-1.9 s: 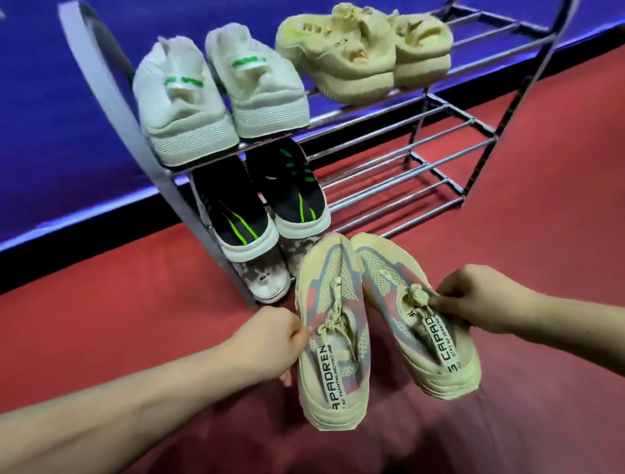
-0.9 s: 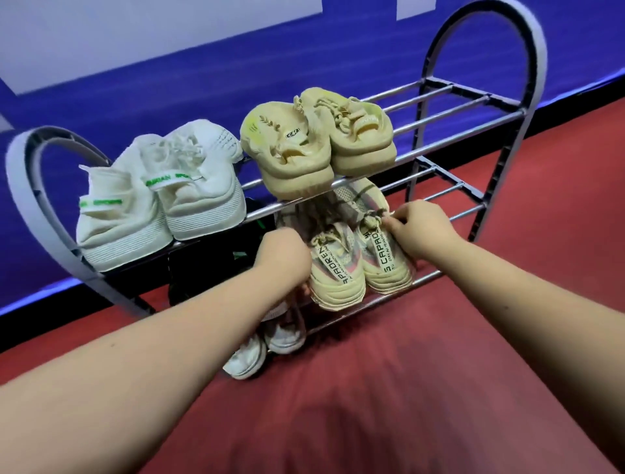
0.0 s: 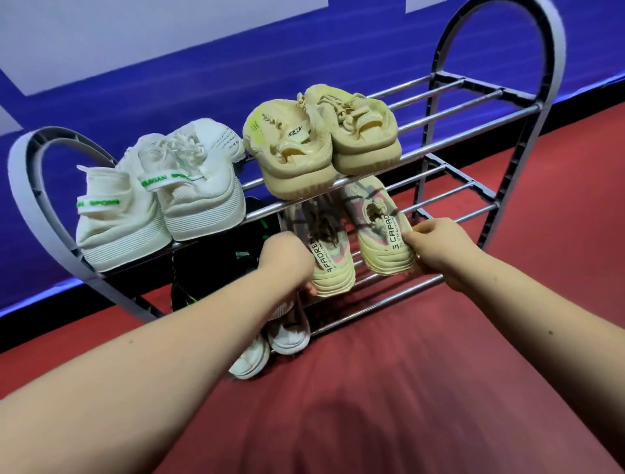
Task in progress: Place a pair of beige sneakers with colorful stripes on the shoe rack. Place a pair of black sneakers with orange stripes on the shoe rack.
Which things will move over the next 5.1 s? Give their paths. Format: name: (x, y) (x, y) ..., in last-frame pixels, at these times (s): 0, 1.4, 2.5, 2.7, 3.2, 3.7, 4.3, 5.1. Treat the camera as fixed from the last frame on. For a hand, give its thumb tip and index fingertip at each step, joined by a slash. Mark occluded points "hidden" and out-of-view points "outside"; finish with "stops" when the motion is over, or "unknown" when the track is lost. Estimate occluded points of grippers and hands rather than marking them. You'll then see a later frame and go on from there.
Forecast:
beige sneaker with colorful stripes: (326, 246) (318, 235) (320, 235) (320, 235) hidden hidden hidden hidden
left hand: (307, 257)/(303, 259) (301, 248)/(304, 249) (175, 343)/(168, 362) (39, 410)/(29, 428) outside outside outside outside
right hand: (404, 235)/(402, 250) (405, 212)/(405, 229) (273, 279)/(286, 291) (149, 355)/(178, 361) outside outside outside outside

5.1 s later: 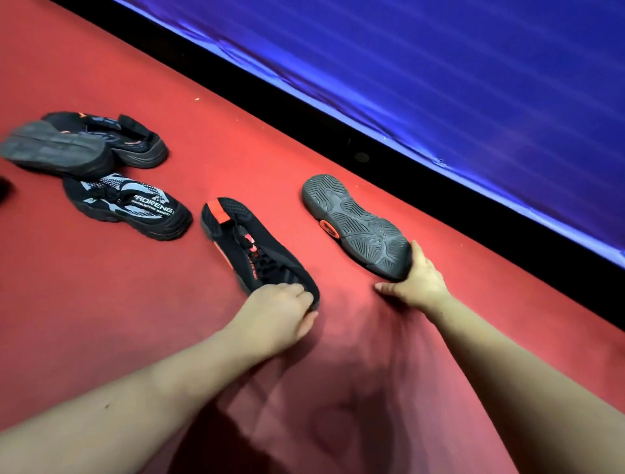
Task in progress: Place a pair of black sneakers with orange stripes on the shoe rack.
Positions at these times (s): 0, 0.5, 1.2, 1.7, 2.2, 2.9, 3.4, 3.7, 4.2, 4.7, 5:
black sneaker with orange heel stripe: (258, 256) (260, 259) (250, 261) (259, 320) (259, 328) (257, 334) (247, 333) (247, 333) (239, 336) (258, 331) (254, 332)
black sneaker with orange heel stripe: (356, 227) (354, 245) (387, 267) (387, 263) (378, 263) (430, 310) (395, 267) (207, 298) (200, 326) stops
left hand: (310, 312)/(295, 313) (230, 260)/(232, 214) (204, 263)/(214, 255) (295, 333)/(269, 334) (220, 293)/(208, 316) (244, 277)/(235, 296) (213, 267)/(209, 290) (109, 270)/(122, 294) (155, 315)/(142, 340) (153, 326)/(146, 339) (157, 328)/(138, 336)
right hand: (374, 286)/(415, 242) (357, 285)/(391, 289) (427, 313)/(421, 336) (387, 317)/(401, 320) (386, 315)/(393, 320) (411, 304)/(400, 337) (371, 292)/(382, 329) (208, 318)/(229, 340) (268, 331)/(289, 341) (284, 339)/(294, 344) (271, 339)/(290, 354)

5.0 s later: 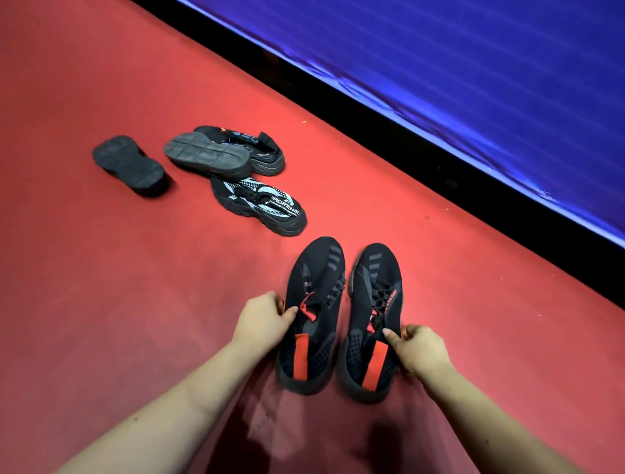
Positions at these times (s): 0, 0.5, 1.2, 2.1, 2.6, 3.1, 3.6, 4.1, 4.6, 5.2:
black sneaker with orange heel stripe: (371, 322) (378, 307) (369, 318) (372, 320) (383, 335) (604, 428) outside hidden hidden hidden
black sneaker with orange heel stripe: (311, 315) (311, 312) (310, 313) (317, 307) (312, 314) (513, 376) outside hidden hidden hidden
left hand: (294, 305)/(279, 309) (290, 309)/(284, 308) (286, 310)/(281, 310) (355, 303)/(348, 305) (295, 304)/(280, 317) (472, 347)/(454, 358) outside unknown
right hand: (382, 331)/(403, 345) (312, 309)/(333, 306) (362, 311)/(386, 325) (393, 326)/(406, 340) (406, 349)/(426, 363) outside unknown

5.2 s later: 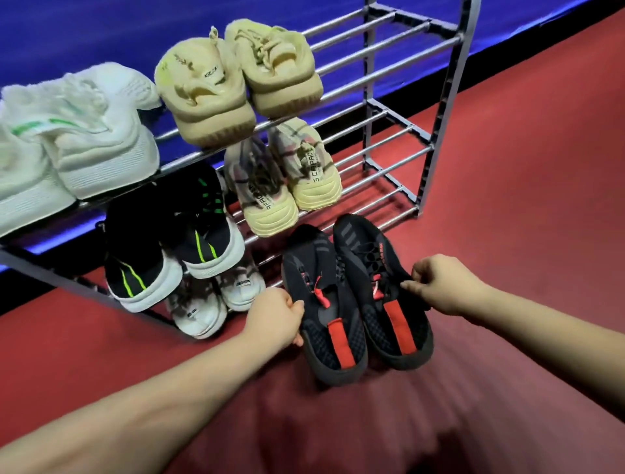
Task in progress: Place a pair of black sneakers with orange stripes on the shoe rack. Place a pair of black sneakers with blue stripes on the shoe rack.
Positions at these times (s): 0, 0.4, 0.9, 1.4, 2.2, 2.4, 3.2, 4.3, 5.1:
black sneaker with orange heel stripe: (382, 290) (335, 265) (336, 267) (322, 241) (320, 240) (323, 247) (323, 247) hidden hidden
black sneaker with orange heel stripe: (323, 304) (289, 285) (289, 286) (281, 264) (277, 262) (279, 266) (279, 266) hidden hidden
left hand: (300, 297)/(292, 316) (273, 289)/(269, 298) (290, 325)/(287, 331) (276, 275)/(270, 284) (277, 272)/(279, 282) (283, 277)/(289, 298) outside outside outside
right hand: (402, 283)/(423, 293) (350, 263)/(362, 270) (353, 299)/(365, 298) (336, 242)/(341, 256) (331, 242)/(341, 251) (343, 240)/(341, 259) (76, 429)/(92, 431) outside outside

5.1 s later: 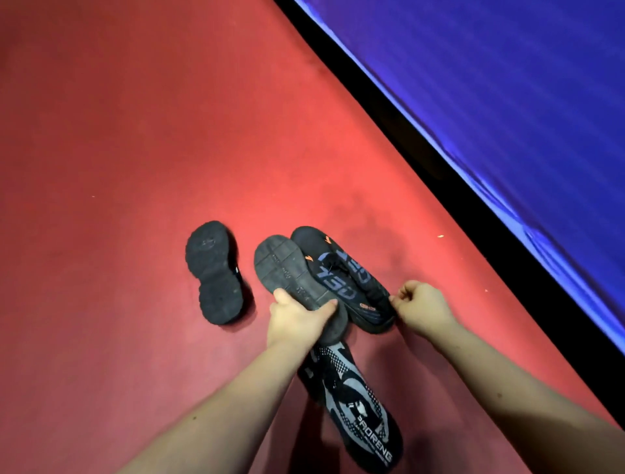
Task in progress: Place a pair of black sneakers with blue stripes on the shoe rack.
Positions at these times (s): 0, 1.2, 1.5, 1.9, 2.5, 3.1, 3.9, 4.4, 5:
black sneaker with blue markings: (298, 286) (264, 296) (263, 301) (264, 301) (320, 282) (311, 282) (311, 282) (317, 277) (339, 256)
black sneaker with blue markings: (344, 279) (341, 279) (334, 279) (351, 272) (378, 273) (366, 271) (369, 272) (368, 260) (295, 263)
black sneaker with white pattern: (215, 272) (215, 272) (215, 272) (215, 272) (215, 272) (213, 261) (230, 277) stops
left hand: (336, 299)/(292, 298) (245, 337)/(266, 347) (248, 331)/(236, 343) (263, 339)/(252, 349) (301, 317)/(297, 316) (242, 289)/(211, 288) (213, 309)/(211, 338) (314, 307)/(306, 298) (239, 294)/(246, 301)
right hand: (392, 298)/(401, 306) (347, 330)/(371, 301) (332, 325)/(359, 287) (347, 294)/(352, 295) (380, 302)/(380, 299) (354, 314)/(389, 301) (344, 307)/(373, 309) (356, 273)/(371, 282) (278, 289)/(320, 282)

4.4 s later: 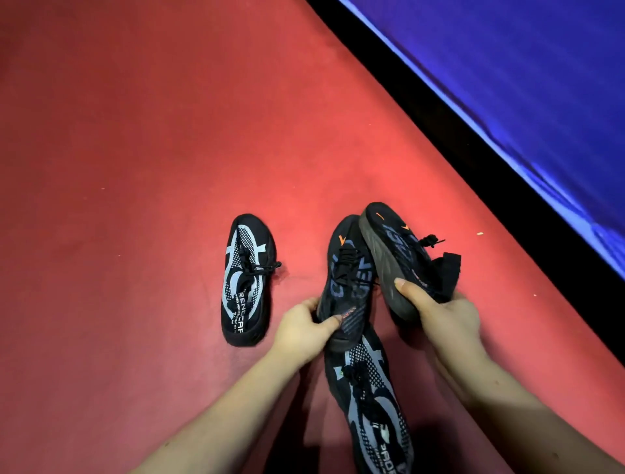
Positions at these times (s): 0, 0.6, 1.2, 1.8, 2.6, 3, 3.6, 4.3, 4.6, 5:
black sneaker with blue markings: (348, 281) (375, 259) (373, 276) (419, 330) hidden hidden hidden hidden hidden hidden
black sneaker with blue markings: (404, 262) (321, 264) (314, 278) (338, 305) hidden hidden hidden hidden hidden hidden
left hand: (345, 316)/(334, 304) (261, 298)/(269, 306) (307, 307)/(305, 314) (325, 344)/(322, 354) unknown
right hand: (397, 280)/(410, 288) (307, 296)/(351, 287) (374, 302)/(388, 309) (435, 360)/(451, 372) unknown

